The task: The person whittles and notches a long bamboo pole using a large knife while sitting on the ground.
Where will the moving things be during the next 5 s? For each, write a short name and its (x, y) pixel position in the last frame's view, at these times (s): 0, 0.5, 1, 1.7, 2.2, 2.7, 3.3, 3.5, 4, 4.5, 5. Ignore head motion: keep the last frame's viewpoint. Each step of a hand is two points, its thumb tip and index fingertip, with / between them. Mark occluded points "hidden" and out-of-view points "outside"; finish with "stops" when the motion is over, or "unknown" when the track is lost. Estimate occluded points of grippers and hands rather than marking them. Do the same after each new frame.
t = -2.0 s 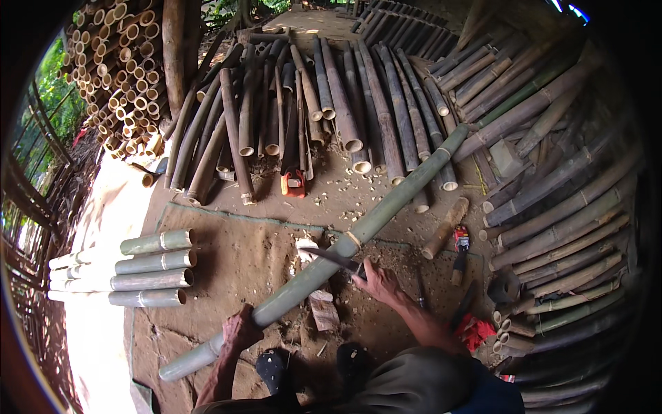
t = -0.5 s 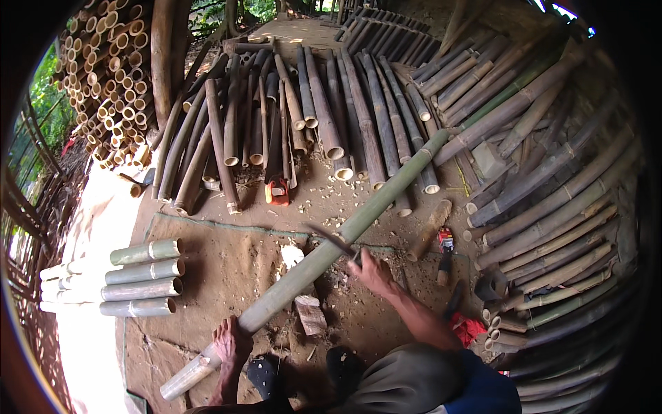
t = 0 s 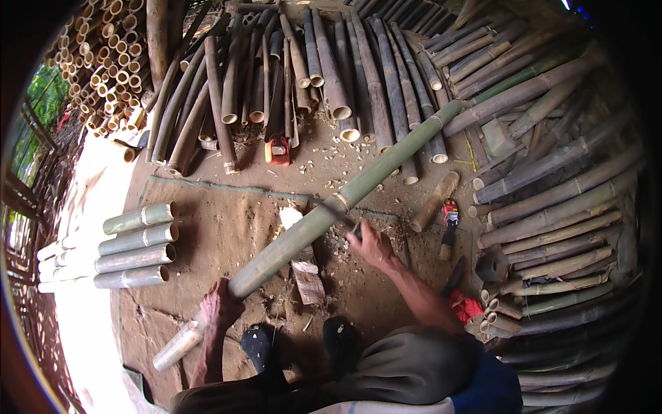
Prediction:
long green bamboo pole: (335, 206) (335, 201) (336, 197) (334, 207) (341, 205) (335, 206) (345, 202) (336, 205) (354, 203) (337, 235) (345, 228)
large knife with dark handle: (339, 215) (326, 225) (352, 203) (337, 219) (332, 209) (324, 223) (351, 200) (357, 193) (377, 200) (358, 232) (352, 233)
left hand: (238, 301)/(229, 286) (240, 302)/(226, 279) (239, 297)/(224, 273) (246, 305)/(237, 284) (250, 304)/(243, 282) (238, 298)/(229, 284) (195, 346)/(177, 314) (186, 362)/(172, 344) (251, 328)/(233, 311) (271, 316)/(253, 295) (277, 318)/(263, 304)
right hand: (351, 236)/(362, 229) (343, 238)/(355, 230) (354, 216)/(363, 217) (350, 229)/(363, 227) (341, 231)/(356, 226) (339, 246)/(352, 239) (344, 235)/(356, 231) (338, 227)/(347, 222) (357, 236)/(366, 233) (348, 267)/(360, 264) (349, 260)/(360, 256)

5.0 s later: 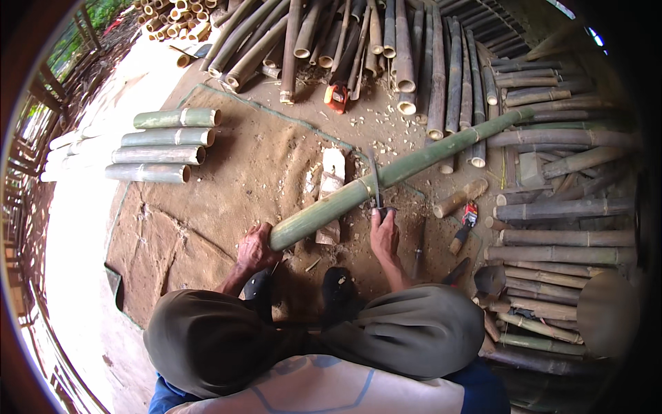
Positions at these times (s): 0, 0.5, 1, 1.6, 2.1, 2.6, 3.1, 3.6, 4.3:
long green bamboo pole: (372, 182) (369, 181) (367, 173) (377, 173) (364, 171) (368, 166) (372, 170) (366, 175) (366, 176)
large knife with dark handle: (376, 188) (361, 187) (336, 200) (363, 184) (328, 198) (371, 181) (361, 187) (389, 174) (385, 176)
left hand: (279, 249)/(270, 232) (275, 253)/(270, 233) (260, 239)/(260, 216) (266, 231)/(261, 218) (259, 236)/(258, 220) (260, 232)/(260, 212) (272, 237)/(257, 219) stops
right hand: (367, 213)/(377, 213) (366, 211)/(377, 209) (348, 218)/(361, 211) (360, 207)/(374, 206) (339, 216)/(354, 208) (363, 212)/(363, 211) (367, 209)/(363, 215) (386, 187)/(378, 190) (386, 184)/(377, 190)

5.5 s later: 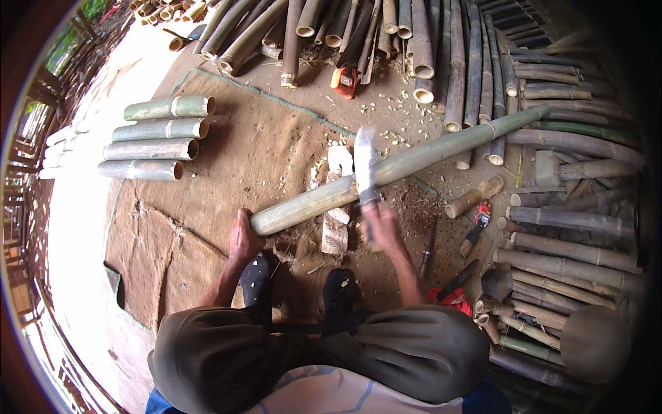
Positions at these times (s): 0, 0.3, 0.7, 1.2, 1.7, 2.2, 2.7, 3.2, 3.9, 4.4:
large knife with dark handle: (366, 184) (420, 181) (387, 185) (366, 179) (404, 180) (363, 185) (396, 183) (396, 174) (368, 190) (394, 174)
left hand: (263, 230)/(252, 214) (265, 229)/(253, 214) (266, 230)/(251, 215) (265, 232)/(246, 217) (269, 231)/(249, 216) (264, 232)/(247, 216) (265, 232)/(246, 216) (263, 231)/(248, 215) (262, 246)/(257, 225) (262, 248)/(258, 225)
right hand: (366, 205)/(364, 211) (397, 188)/(390, 193) (382, 193)/(378, 198) (370, 198)/(367, 202) (399, 189)/(390, 197) (369, 202)/(365, 207) (389, 195)/(381, 199) (392, 186)/(385, 191) (370, 212)/(366, 214) (394, 188)/(386, 192)

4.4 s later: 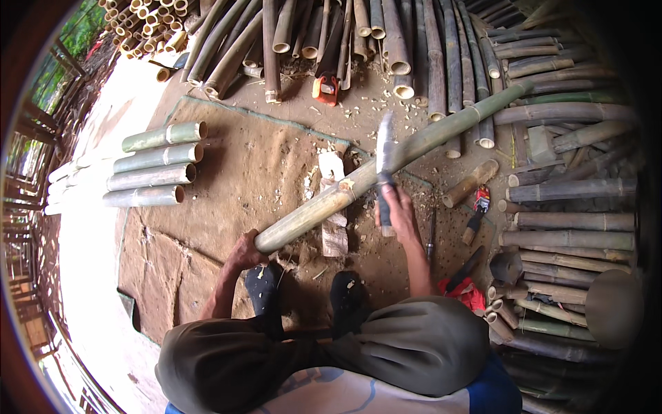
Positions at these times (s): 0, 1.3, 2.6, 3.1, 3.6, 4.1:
long green bamboo pole: (369, 173) (391, 163) (393, 160) (392, 160) (397, 158) (401, 168)
large knife with dark handle: (384, 172) (361, 182) (354, 195) (370, 187) (387, 173) (407, 208)
left hand: (268, 261)/(262, 239) (286, 229)/(278, 222) (295, 256)/(296, 243) (293, 259)/(295, 255) (287, 257)/(304, 262) (302, 276)/(306, 269)
right hand: (385, 186)/(379, 191) (373, 208)/(387, 201) (373, 220)/(385, 212) (382, 214)/(390, 208) (386, 206)/(395, 201) (400, 219)/(416, 222)

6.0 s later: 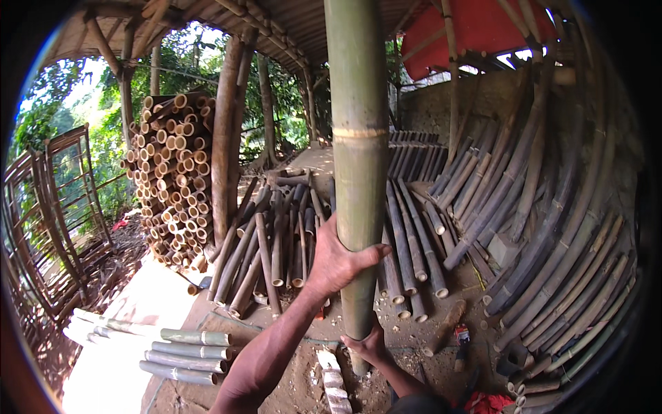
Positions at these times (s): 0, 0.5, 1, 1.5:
long green bamboo pole: (360, 135) (330, 93) (281, 88) (208, 179)
left hand: (387, 250)/(370, 223) (363, 250)/(347, 223) (322, 213)/(287, 189) (200, 184)/(204, 177)
right hand: (343, 337)/(358, 315) (352, 360)/(364, 337) (346, 363)/(352, 336) (404, 368)/(414, 345)

